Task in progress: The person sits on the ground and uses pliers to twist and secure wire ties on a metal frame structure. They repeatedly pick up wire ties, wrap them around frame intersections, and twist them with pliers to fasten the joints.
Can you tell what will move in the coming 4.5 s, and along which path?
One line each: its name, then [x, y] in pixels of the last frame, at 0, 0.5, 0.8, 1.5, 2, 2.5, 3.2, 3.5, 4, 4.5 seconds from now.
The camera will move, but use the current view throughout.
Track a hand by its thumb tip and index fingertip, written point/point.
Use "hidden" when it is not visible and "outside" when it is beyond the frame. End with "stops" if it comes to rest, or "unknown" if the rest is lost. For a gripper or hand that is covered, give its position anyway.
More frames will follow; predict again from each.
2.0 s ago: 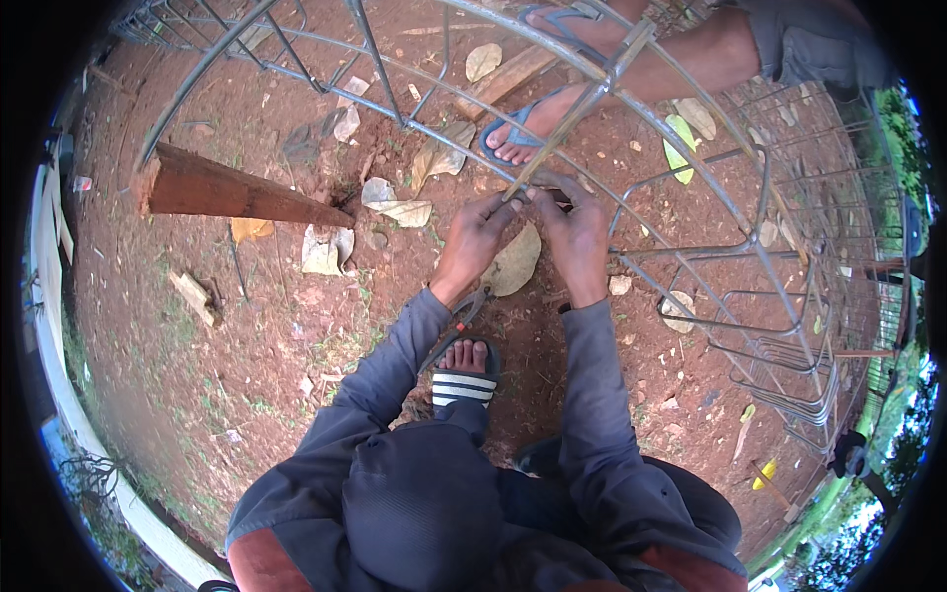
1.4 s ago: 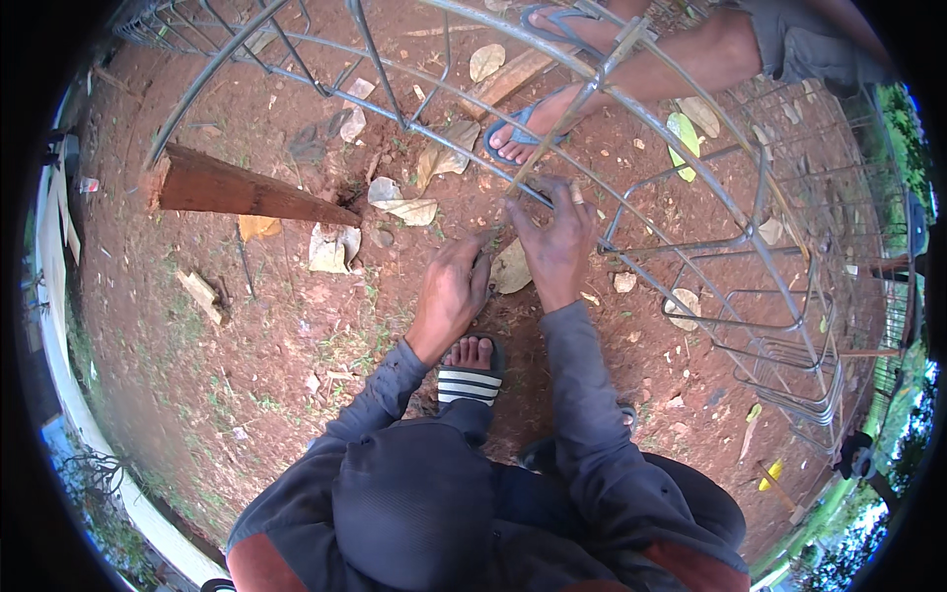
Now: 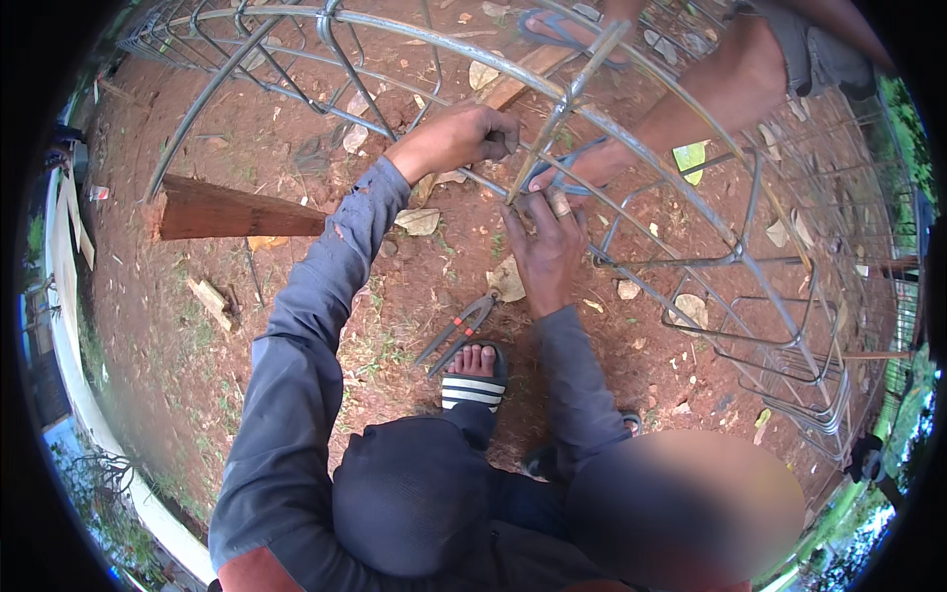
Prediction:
metal pliers with orange bands: [465, 324] [465, 324] [465, 324] [465, 324] [465, 324] [465, 324] [465, 324] [461, 328] [464, 309] [470, 280]
thin tie wire: [515, 178] [493, 187] [493, 191] [478, 239] [487, 244] [496, 241] [501, 218] [508, 211] stops
left hand: [503, 151]/[503, 146] [460, 164]/[467, 156] [475, 169]/[473, 143] [470, 266]/[479, 253] [465, 258]/[462, 265] [484, 261]/[497, 264] [451, 328]/[445, 304] [465, 351]/[458, 322] [462, 318]/[458, 305] [457, 251]/[482, 259]
right hand: [506, 211]/[522, 205] [516, 207]/[531, 197] [514, 208]/[529, 200] [519, 226]/[523, 202] [517, 206]/[516, 203] [512, 217]/[516, 208] [515, 209]/[502, 201] [489, 232]/[466, 235] [402, 316]/[391, 299] [484, 302]/[491, 284]

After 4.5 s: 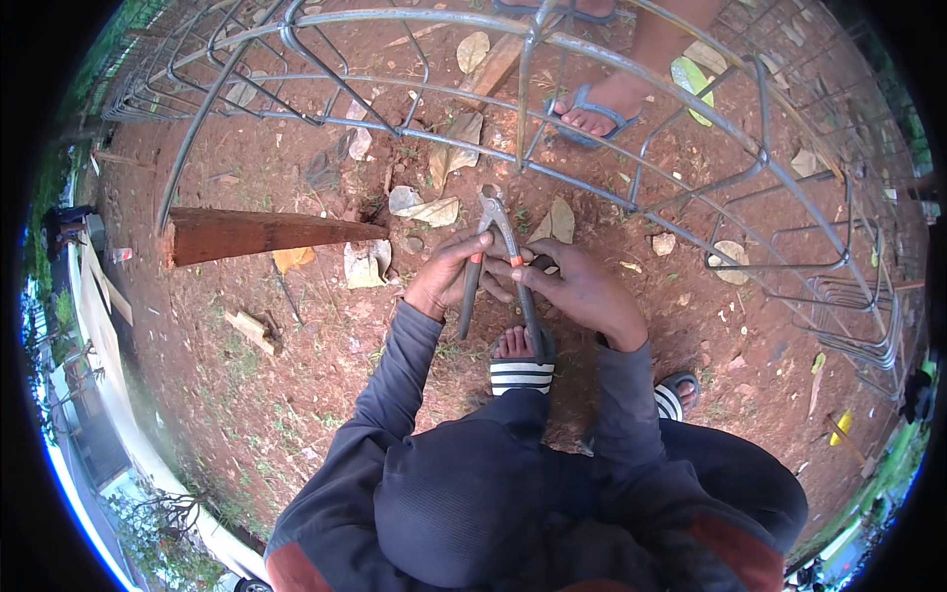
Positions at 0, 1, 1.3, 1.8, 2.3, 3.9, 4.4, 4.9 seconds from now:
metal pliers with orange bands: [496, 258] [526, 242] [530, 243] [512, 215] [500, 245] [498, 252] [503, 248] [453, 273]
thin tie wire: [516, 181] [516, 181] [520, 171] [516, 173] [517, 177] [517, 184] [515, 180] [556, 228]
left hand: [481, 233]/[509, 237] [517, 210]/[546, 219] [523, 210]/[541, 209] [516, 217]/[503, 220] [444, 323]/[442, 299] [496, 322]/[506, 309] [501, 292]/[513, 301] [459, 313]/[456, 309]
right hand: [515, 278]/[520, 259] [537, 283]/[567, 243] [524, 306]/[571, 229] [487, 290]/[516, 257] [474, 303]/[467, 292] [521, 204]/[482, 210] [495, 207]/[476, 196] [550, 228]/[546, 226]

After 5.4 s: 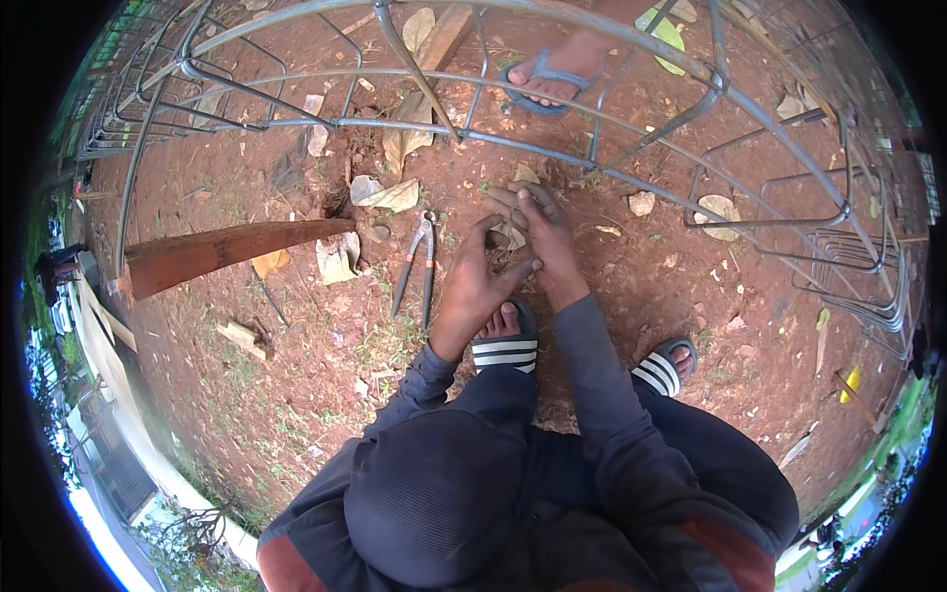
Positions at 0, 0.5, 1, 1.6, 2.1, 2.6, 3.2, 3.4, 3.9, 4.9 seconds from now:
thin tie wire: [511, 215] [548, 235] [566, 237] [595, 210] [590, 201] [587, 174] [584, 171] [576, 171] [578, 181] [582, 193]
left hand: [520, 259]/[497, 218] [530, 260]/[538, 241] [554, 259]/[552, 256] [572, 223]/[578, 223] [572, 228]/[575, 226] [553, 166]/[569, 151] [574, 136]/[571, 132] [558, 155]/[562, 145] [548, 178]/[559, 175] [537, 240]/[566, 197]
right hand: [525, 189]/[512, 188] [577, 201]/[560, 195] [579, 205]/[568, 197] [619, 169]/[624, 151] [619, 160]/[613, 146] [600, 197]/[608, 184] [579, 188]/[602, 188] [581, 190]/[602, 187] [586, 190]/[608, 186] [588, 201]/[594, 197]

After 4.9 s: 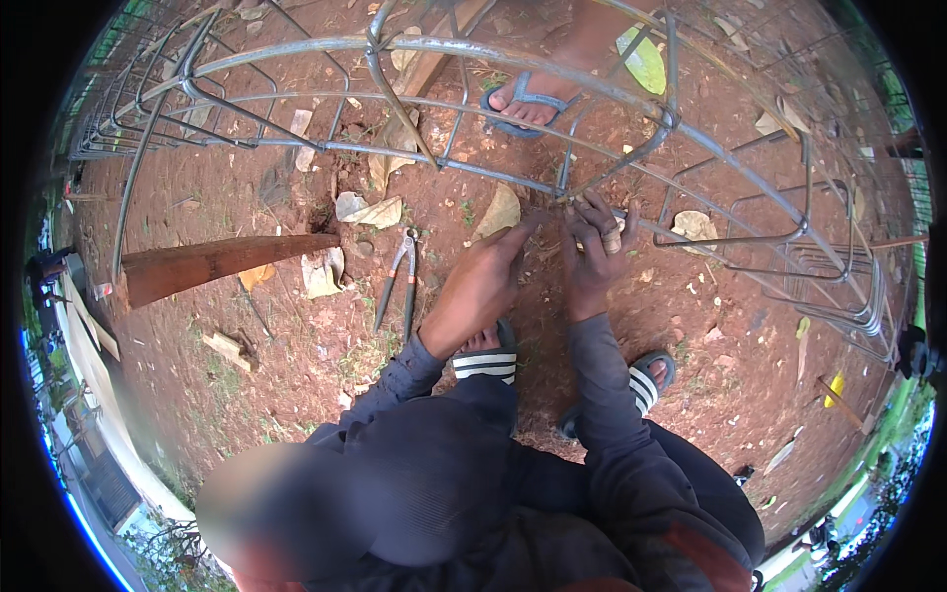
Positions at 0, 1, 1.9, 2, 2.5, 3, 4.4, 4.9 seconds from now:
metal pliers with orange bands: [401, 277] [401, 277] [401, 277] [392, 279] [485, 281] [556, 288] [554, 278] [561, 279]
thin tie wire: [553, 212] [570, 204] [575, 188] [578, 194] [563, 216] [561, 209] [570, 209] [574, 207]
left hand: [510, 257]/[538, 215] [591, 256]/[586, 241] [417, 312]/[401, 295] [409, 310]/[393, 292] [471, 335]/[499, 315] [513, 352]/[565, 333] [552, 327]/[575, 322] [576, 305]/[578, 322]
right hand: [560, 219]/[565, 214] [563, 217]/[570, 202] [592, 196]/[575, 179] [599, 201]/[577, 183] [587, 226]/[565, 251] [577, 230]/[556, 238] [586, 242]/[554, 257] [583, 274]/[554, 286]

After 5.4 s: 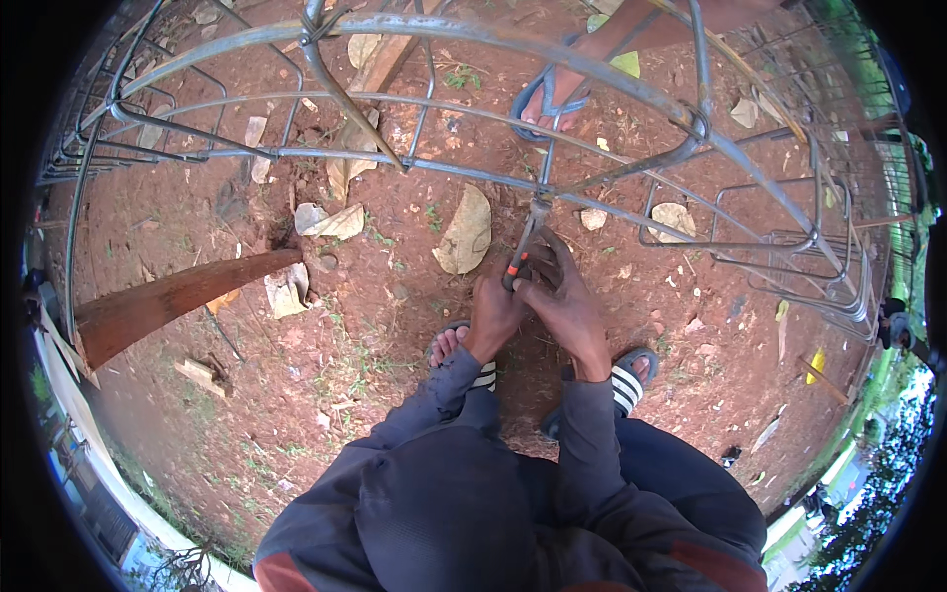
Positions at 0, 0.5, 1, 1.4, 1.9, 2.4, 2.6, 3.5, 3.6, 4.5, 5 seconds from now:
metal pliers with orange bands: [516, 265] [518, 264] [511, 294] [500, 289] [488, 256] [500, 259] [492, 258] [358, 327] stops
thin tie wire: [540, 201] [520, 252] [538, 258] [539, 236] [524, 201] [518, 201] [513, 201] [434, 236] [412, 241] [442, 253] [457, 278]
left hand: [532, 279]/[524, 271] [518, 316]/[499, 282] [512, 359]/[514, 366] [496, 363]/[502, 374] [491, 321]/[462, 297] [512, 315]/[498, 320] [502, 311]/[489, 320] [369, 361]/[350, 361] [369, 362]/[343, 355] [429, 248]/[436, 241] [445, 238]/[454, 230]
right hand: [515, 277]/[538, 237] [492, 232]/[501, 249] [503, 231]/[510, 266] [513, 220]/[482, 242] [471, 234]/[472, 254] [496, 269]/[496, 287] [491, 268]/[494, 291] [431, 249]/[432, 226] [417, 243]/[416, 219] [453, 261]/[448, 256] [477, 312]/[475, 294]

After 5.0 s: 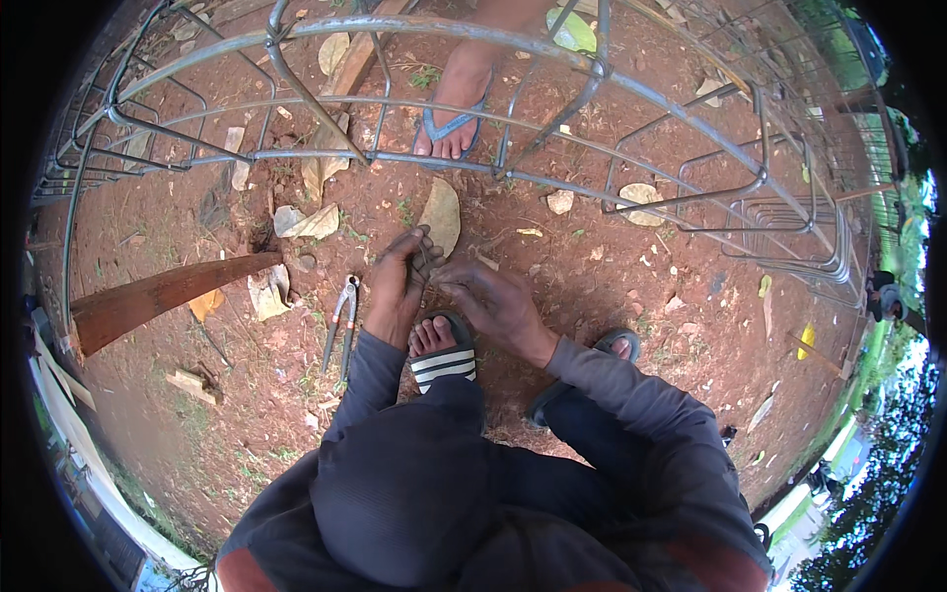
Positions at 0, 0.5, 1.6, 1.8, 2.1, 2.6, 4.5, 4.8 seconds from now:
thin tie wire: [431, 266] [507, 241] [485, 286] [454, 286] [477, 262] [534, 234] [586, 271] [577, 276]
left hand: [419, 230]/[428, 223] [490, 238]/[496, 229] [444, 260]/[436, 246] [430, 258]/[422, 249] [414, 243]/[420, 232] [477, 260]/[489, 245] [572, 283]/[588, 291] [562, 302]/[579, 305]
right hand: [449, 296]/[446, 278] [522, 333]/[519, 306] [501, 289]/[473, 268] [479, 299]/[456, 293] [517, 251]/[499, 248] [577, 258]/[589, 220] [604, 254]/[593, 241] [599, 243]/[584, 237]

